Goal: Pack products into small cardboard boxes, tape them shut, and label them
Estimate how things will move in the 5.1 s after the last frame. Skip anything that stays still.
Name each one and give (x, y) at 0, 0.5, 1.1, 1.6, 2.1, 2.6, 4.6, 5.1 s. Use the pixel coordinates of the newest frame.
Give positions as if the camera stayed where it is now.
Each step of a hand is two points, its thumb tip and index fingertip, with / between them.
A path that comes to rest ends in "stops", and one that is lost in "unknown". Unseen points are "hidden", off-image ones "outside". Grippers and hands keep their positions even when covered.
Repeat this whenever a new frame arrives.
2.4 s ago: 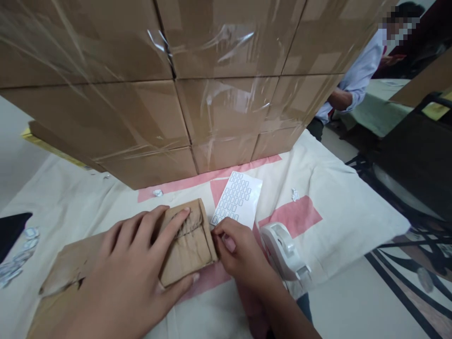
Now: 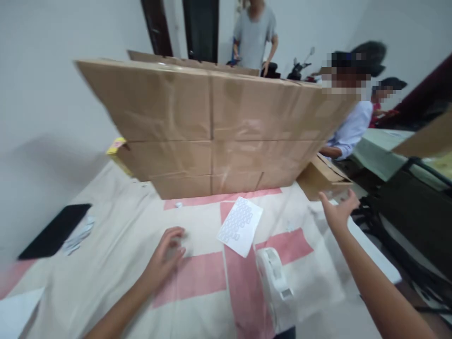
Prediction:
long cardboard box with torn flaps: (129, 162) (129, 162) (128, 151) (63, 197) (108, 253) (142, 236) (132, 248) (141, 249)
yellow snack box: (117, 153) (117, 153) (108, 160) outside (129, 320) (144, 308) hidden (155, 235)
left hand: (181, 246)/(182, 234) (118, 167)/(103, 165) (100, 169)/(111, 164) (1, 302)/outside outside/(158, 331) (140, 313)/(139, 313) unknown
right hand: (316, 192)/(345, 187) (108, 192)/(105, 166) (108, 159)/(110, 160) (70, 207)/(117, 192) (174, 269)/(183, 255) (263, 240)/(262, 218) (180, 266)/(172, 277) (188, 258)/(182, 262)

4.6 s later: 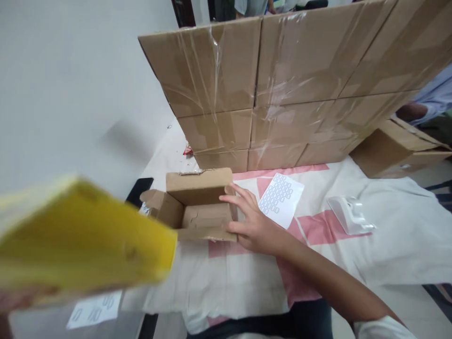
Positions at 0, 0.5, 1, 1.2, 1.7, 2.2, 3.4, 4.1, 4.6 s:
long cardboard box with torn flaps: (194, 207) (199, 209) (202, 212) (212, 207) (209, 211) (216, 212) (224, 218) stops
yellow snack box: hidden (208, 200) (209, 213) (214, 213) (217, 212) stops
right hand: (233, 225)/(228, 232) (237, 220)/(234, 222) (243, 224)/(242, 229) (247, 224)/(251, 214) (246, 220)/(240, 201) (244, 217)/(242, 193) (303, 186)/(305, 184) (349, 195)/(349, 194) (380, 212)/(369, 223)

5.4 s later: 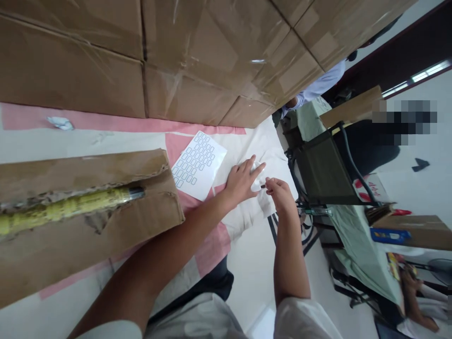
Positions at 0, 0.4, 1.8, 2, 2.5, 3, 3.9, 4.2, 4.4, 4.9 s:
long cardboard box with torn flaps: (85, 217) (85, 217) (85, 217) (85, 217) (85, 217) (85, 217) (71, 213) (65, 217) (70, 215) (71, 213)
strip of clear tape: (263, 185) (260, 191) hidden (252, 215) (160, 293) hidden hidden outside outside outside
left hand: (257, 190)/(263, 164) (260, 189)/(262, 164) (290, 221)/(289, 207) (251, 281)/(251, 243) unknown
right hand: (265, 178)/(271, 189) (261, 187)/(263, 197) unknown

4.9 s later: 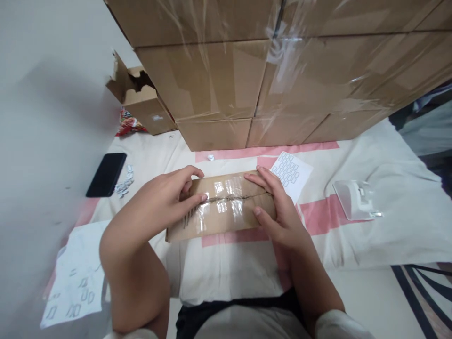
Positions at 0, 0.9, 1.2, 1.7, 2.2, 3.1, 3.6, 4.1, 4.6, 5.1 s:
long cardboard box with torn flaps: (220, 204) (221, 204) (222, 204) (222, 204) (222, 206) (217, 219) stops
white label sheet: (291, 174) (291, 174) (291, 174) (291, 174) (290, 185) (304, 199) (301, 211) (309, 209) (307, 209) (300, 208)
left hand: (205, 194)/(200, 183) (205, 200)/(201, 184) (208, 222)/(202, 188) (213, 212)/(201, 195) (215, 211)/(200, 197) (320, 239)/(312, 228) (310, 239)/(300, 214) (307, 238)/(303, 218) (304, 236)/(303, 222) (298, 233)/(296, 228)
right hand: (254, 208)/(259, 168) (253, 208)/(259, 170) (260, 206)/(264, 170) (309, 167)/(317, 161) (322, 169)/(324, 165) (320, 195)/(318, 190) (314, 223)/(311, 201) (307, 229)/(302, 198) (310, 229)/(307, 199) (311, 231)/(308, 203)

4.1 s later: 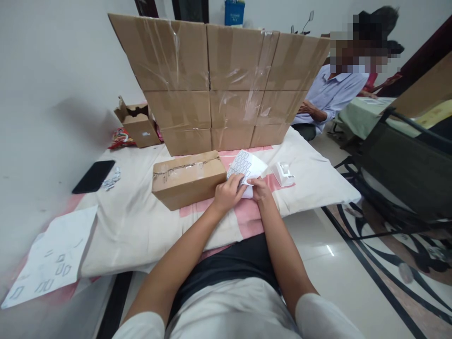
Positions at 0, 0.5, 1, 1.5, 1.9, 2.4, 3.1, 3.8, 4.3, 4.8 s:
white label sheet: (246, 170) (246, 172) (243, 173) (248, 179) stops
small white label sticker: hidden hidden hidden (237, 179) (239, 176) (239, 172) (228, 176) (224, 178) (227, 183) (230, 183)
left hand: (245, 185)/(243, 176) (243, 183)/(244, 179) (238, 180)/(240, 182) (235, 181)/(238, 182) (237, 181)/(239, 180) (232, 189)/(230, 187) (157, 180)/(145, 174) (155, 180)/(146, 172) (156, 180)/(149, 172) (157, 183)/(151, 174)
right hand: (246, 181)/(243, 167) (247, 181)/(246, 167) (247, 181)/(244, 167) (258, 169)/(265, 158) (242, 178)/(237, 179) (244, 171)/(238, 172) (230, 178)/(225, 178) (225, 181)/(222, 181) (229, 185)/(227, 186) (235, 184)/(234, 178)

